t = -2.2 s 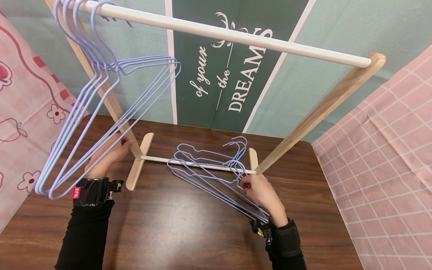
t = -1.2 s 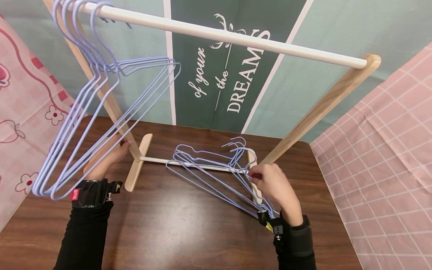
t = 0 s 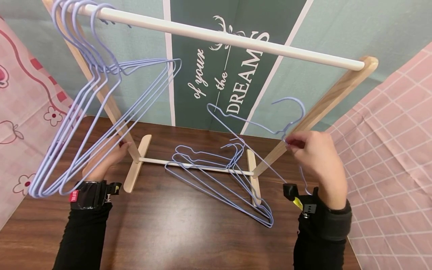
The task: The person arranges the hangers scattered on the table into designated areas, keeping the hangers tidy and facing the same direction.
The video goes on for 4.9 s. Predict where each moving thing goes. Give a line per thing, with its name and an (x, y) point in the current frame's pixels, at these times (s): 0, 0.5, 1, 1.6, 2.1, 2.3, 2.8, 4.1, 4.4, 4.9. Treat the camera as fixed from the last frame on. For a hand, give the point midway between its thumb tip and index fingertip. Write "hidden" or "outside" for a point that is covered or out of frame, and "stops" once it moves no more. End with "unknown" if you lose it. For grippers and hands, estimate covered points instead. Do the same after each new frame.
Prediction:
light blue wire hanger: (267, 149) (285, 133) (298, 123) (303, 128) (302, 131) stops
right hand: (294, 144) (318, 126) (336, 113) (339, 117) (333, 121) (332, 122) (334, 122) (266, 154) (254, 159) (244, 167)

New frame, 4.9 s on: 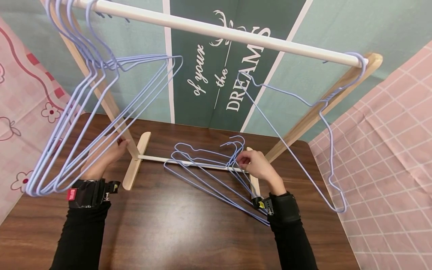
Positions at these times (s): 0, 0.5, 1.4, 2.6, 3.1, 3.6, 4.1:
right hand: (244, 165) (240, 170) (237, 177) (240, 178) (242, 181) stops

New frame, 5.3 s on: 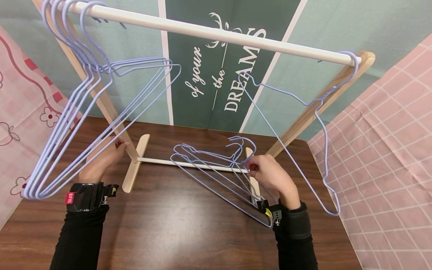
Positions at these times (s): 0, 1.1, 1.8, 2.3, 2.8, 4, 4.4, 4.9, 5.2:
light blue wire hanger: (235, 178) (254, 147) (273, 134) (289, 119) (288, 122) (286, 128) stops
right hand: (253, 171) (276, 146) (300, 131) (318, 118) (313, 115) (317, 115) (309, 118) (283, 132) (267, 141)

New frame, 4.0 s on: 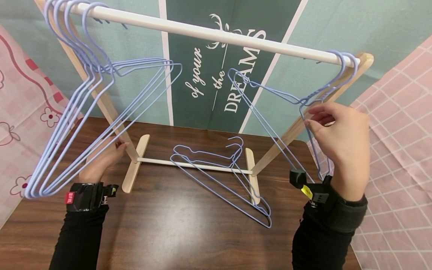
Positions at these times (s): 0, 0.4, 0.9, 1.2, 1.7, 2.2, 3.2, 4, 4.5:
right hand: (317, 116) (308, 119) (283, 133) (267, 142) (248, 155) (241, 162) (240, 173) (241, 176) (242, 178)

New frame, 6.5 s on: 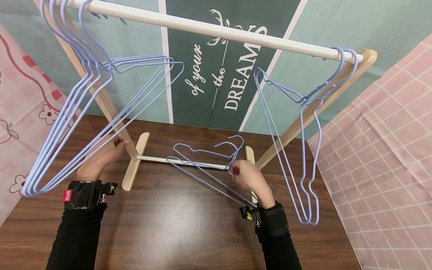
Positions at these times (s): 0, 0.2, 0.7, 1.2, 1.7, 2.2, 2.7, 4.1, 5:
light blue wire hanger: (221, 183) (222, 179) (224, 173) (229, 168) (234, 164) (237, 163) (240, 161) (277, 129) (283, 126)
right hand: (239, 177) (240, 175) (241, 172) (249, 168) (254, 165) (257, 165) (260, 162) (304, 123) (308, 115)

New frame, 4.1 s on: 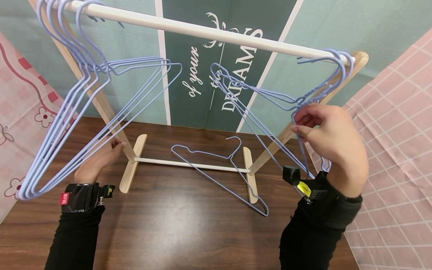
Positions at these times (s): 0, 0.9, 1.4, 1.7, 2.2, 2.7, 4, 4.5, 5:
right hand: (299, 124) (304, 116) (301, 117) (301, 118) (302, 118) (301, 118) (273, 137) (254, 147) (245, 154)

